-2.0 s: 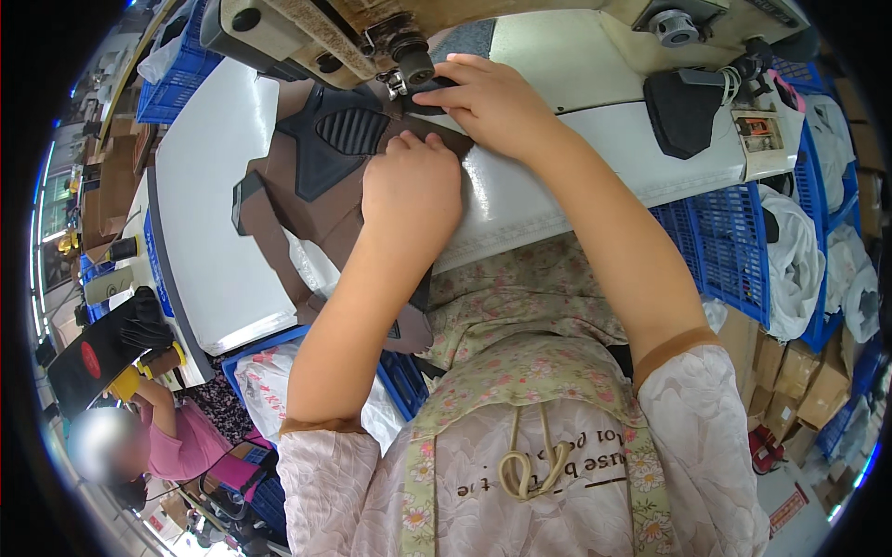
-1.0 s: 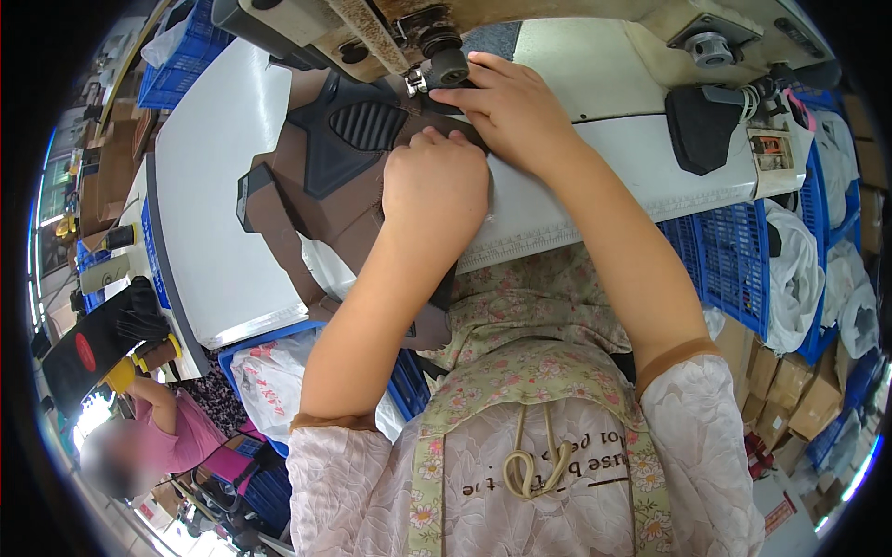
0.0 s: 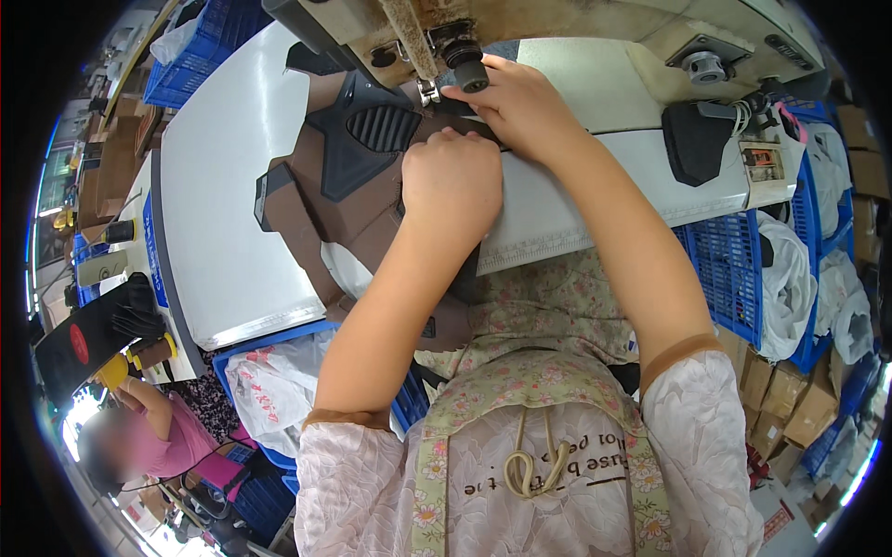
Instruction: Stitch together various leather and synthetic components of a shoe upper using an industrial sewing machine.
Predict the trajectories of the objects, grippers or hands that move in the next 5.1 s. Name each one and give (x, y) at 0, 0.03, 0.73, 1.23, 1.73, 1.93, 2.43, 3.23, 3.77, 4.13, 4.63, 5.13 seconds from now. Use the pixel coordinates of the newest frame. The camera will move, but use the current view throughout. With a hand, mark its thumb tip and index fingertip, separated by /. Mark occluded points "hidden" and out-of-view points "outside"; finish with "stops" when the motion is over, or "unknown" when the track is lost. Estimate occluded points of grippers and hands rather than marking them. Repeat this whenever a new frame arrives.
brown and black shoe upper: (365, 206) (365, 207) (366, 202) (369, 195) (371, 191) (372, 191) (376, 198) (336, 131) (333, 130) (336, 132) (333, 125) (332, 123)
left hand: (470, 166)/(463, 154) (471, 167)/(464, 156) (475, 156)/(469, 155) (477, 135)/(470, 145) (476, 135)/(471, 143) (478, 135)/(471, 143) (332, 324)/(271, 319) (222, 208)/(196, 179) (395, 161)/(418, 118) (397, 162)/(421, 122) (400, 158)/(422, 115) (402, 163)/(427, 117)
right hand: (473, 102)/(455, 96) (472, 100)/(454, 94) (470, 97)/(458, 92) (473, 90)/(464, 84) (479, 94)/(478, 89) (480, 93)/(476, 87) (481, 94)/(476, 86) (450, 135)/(456, 103) (474, 148)/(459, 107) (484, 147)/(460, 129) (483, 129)/(460, 117) (488, 131)/(465, 119)

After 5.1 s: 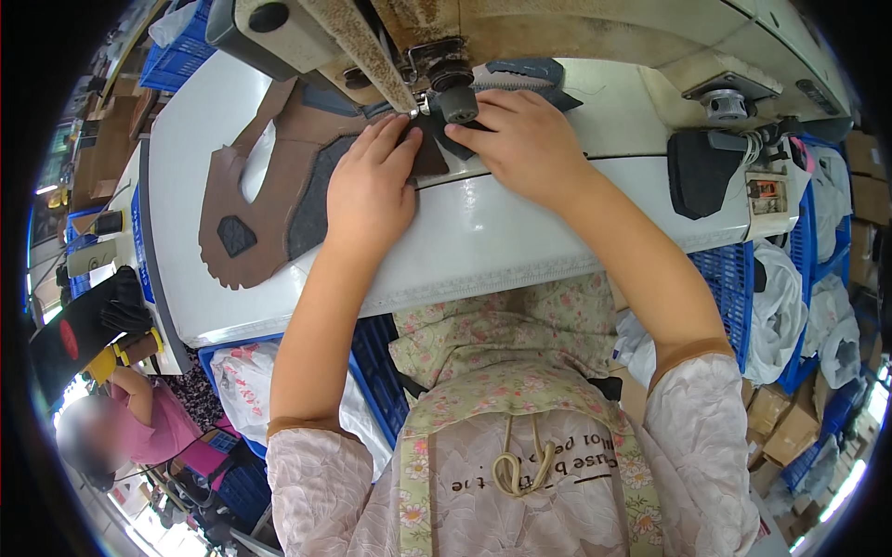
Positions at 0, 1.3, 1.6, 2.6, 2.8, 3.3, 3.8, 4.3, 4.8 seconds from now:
brown and black shoe upper: (315, 131) (311, 119) (310, 112) (304, 94) (306, 89) (305, 85) (305, 82) stops
left hand: (388, 176)/(416, 127) (379, 169)/(406, 132) (380, 164)/(408, 131) (365, 142)/(396, 116) (366, 143)/(396, 116) (364, 137)/(395, 110) (363, 139)/(398, 110) (375, 123)/(403, 103) (391, 107)/(394, 106)
right hand: (480, 144)/(457, 131) (490, 154)/(470, 141) (486, 149)/(463, 131) (477, 150)/(468, 137) (473, 147)/(462, 136) (467, 141)/(447, 127) (466, 142)/(458, 130) (455, 131)/(445, 117) (449, 121)/(452, 110)

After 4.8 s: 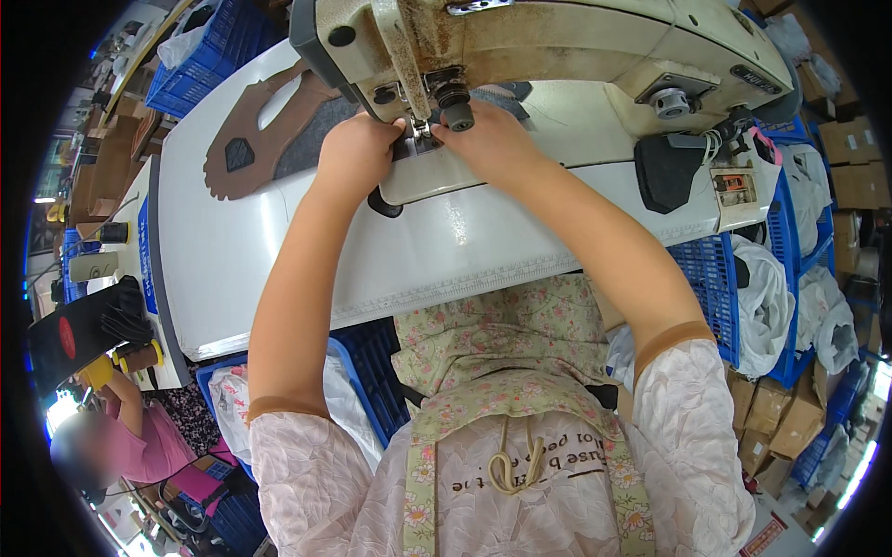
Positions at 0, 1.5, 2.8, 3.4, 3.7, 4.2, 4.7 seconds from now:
brown and black shoe upper: (323, 102) (318, 97) (305, 132) (295, 157) (293, 174) (301, 176) (253, 193)
orange thread snips: (733, 185) (733, 185) (734, 192) (766, 192) (390, 214) (387, 208) (394, 204)
left hand: (395, 132)/(397, 132) (396, 133)/(396, 134) (357, 140)/(368, 114) (372, 149)/(379, 133) (401, 146)/(388, 129) (412, 149)/(403, 120) (308, 172)/(312, 136)
right hand: (445, 144)/(447, 134) (436, 139)/(447, 125) (729, 189)/(725, 182) (761, 169)/(748, 163) (375, 212)/(402, 105) (371, 180)/(370, 151) (389, 202)/(395, 209)

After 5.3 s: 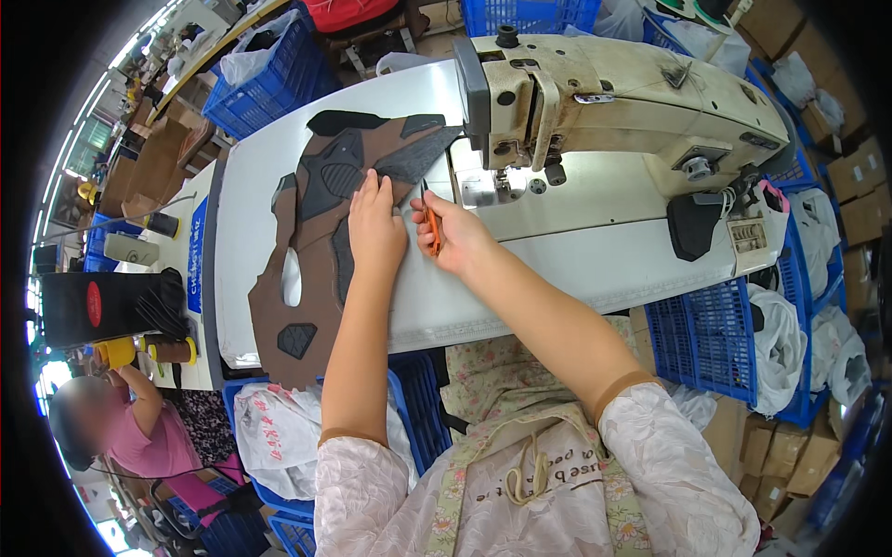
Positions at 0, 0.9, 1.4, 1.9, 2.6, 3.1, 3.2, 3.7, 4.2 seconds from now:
brown and black shoe upper: (328, 223) (301, 222) (301, 244) (303, 264) (319, 282) (319, 282) (317, 285) (248, 313) (279, 310)
orange thread snips: (431, 223) (442, 250) (439, 253) (428, 246) (436, 260) (434, 258) (428, 240) (376, 384) (403, 421)
left hand: (386, 210)/(384, 179) (287, 273)/(294, 240) (285, 301)/(290, 267) (292, 316)/(296, 287) (311, 333)/(315, 308) (312, 335)/(317, 310) (308, 333)/(314, 307) (187, 301)/(180, 277) (198, 295)/(189, 264)
right hand: (427, 191)/(416, 206) (422, 219)/(403, 223) (414, 225)/(395, 229) (425, 249)/(412, 251) (444, 265)/(449, 260) (439, 265)/(441, 255) (435, 254)/(431, 238) (406, 368)/(377, 340) (413, 393)/(385, 375)

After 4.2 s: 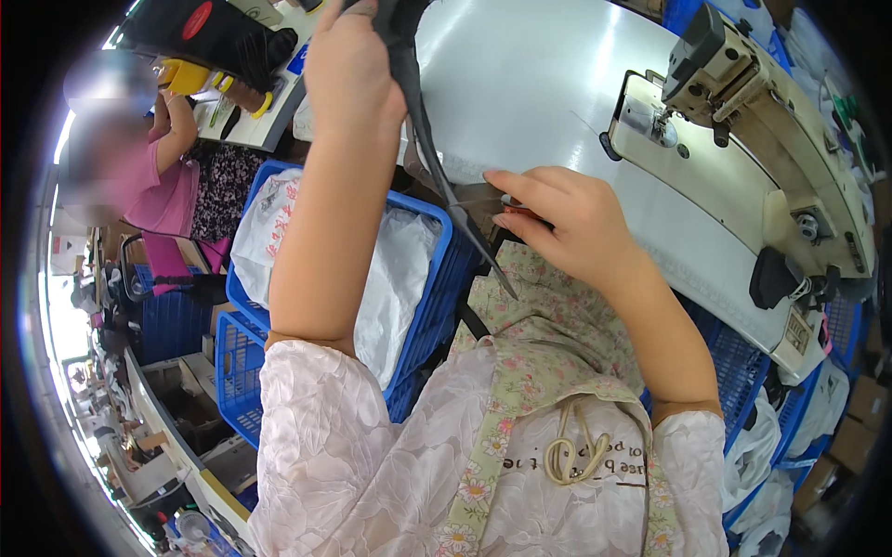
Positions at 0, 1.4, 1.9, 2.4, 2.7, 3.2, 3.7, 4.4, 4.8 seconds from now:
brown and black shoe upper: (411, 84) (520, 143) (525, 144) (524, 149) (367, 156) (282, 424) hidden hidden hidden
orange thread snips: (519, 209) (578, 179) (578, 173) (566, 190) (635, 255) (524, 261) (559, 280) (794, 320) (789, 311)
left hand: (365, 5)/outside outside outside outside (247, 54)/(254, 24) (159, 389)/(150, 378) (220, 291)/(216, 284) (597, 247)/(637, 236) (602, 238)/(655, 231)
right hand: (506, 220)/(498, 180) (604, 207)/(588, 169) (611, 206)/(591, 164) (602, 212)/(578, 178) (610, 260)/(618, 215) (535, 268)/(516, 237) (552, 300)/(559, 261) (785, 318)/(794, 310) (785, 306)/(798, 307)

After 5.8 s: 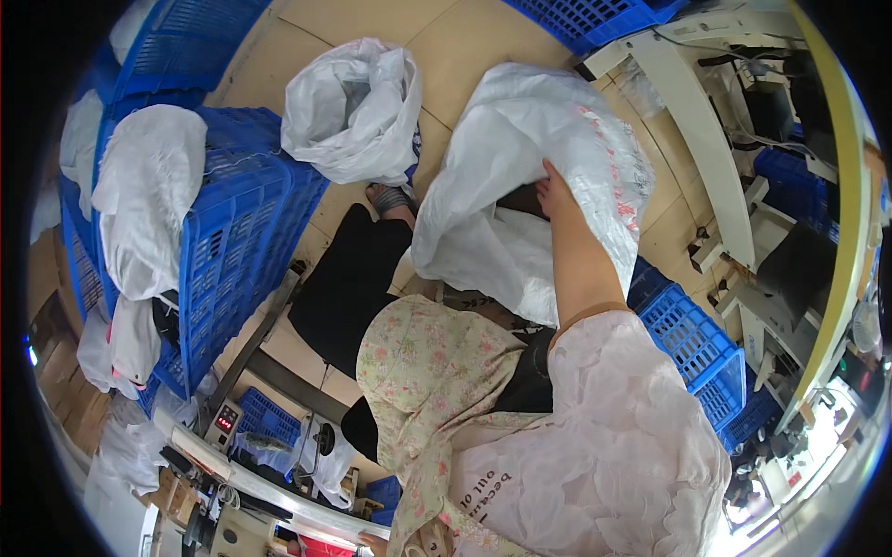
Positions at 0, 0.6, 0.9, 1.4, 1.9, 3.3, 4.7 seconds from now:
large white woven sack: (530, 195) (508, 184) (521, 170) (519, 157) (512, 91) (463, 79) (515, 161)
blue plastic crate: (686, 348) (686, 348) (686, 348) (686, 348) (686, 348) (686, 348) (646, 368)
left hand: (381, 526)/(368, 524) (447, 165)/(445, 133) (401, 128)/(410, 93) (393, 80)/(436, 23) (414, 58)/(442, 10) (400, 83)/(407, 39) (358, 87)/(368, 40)
right hand: (541, 160)/(540, 169) (591, 64)/(591, 59) (606, 51)/(599, 50) (616, 79)/(613, 70) (586, 129)/(607, 148) (460, 205)/(461, 204) (600, 399)/(598, 397)

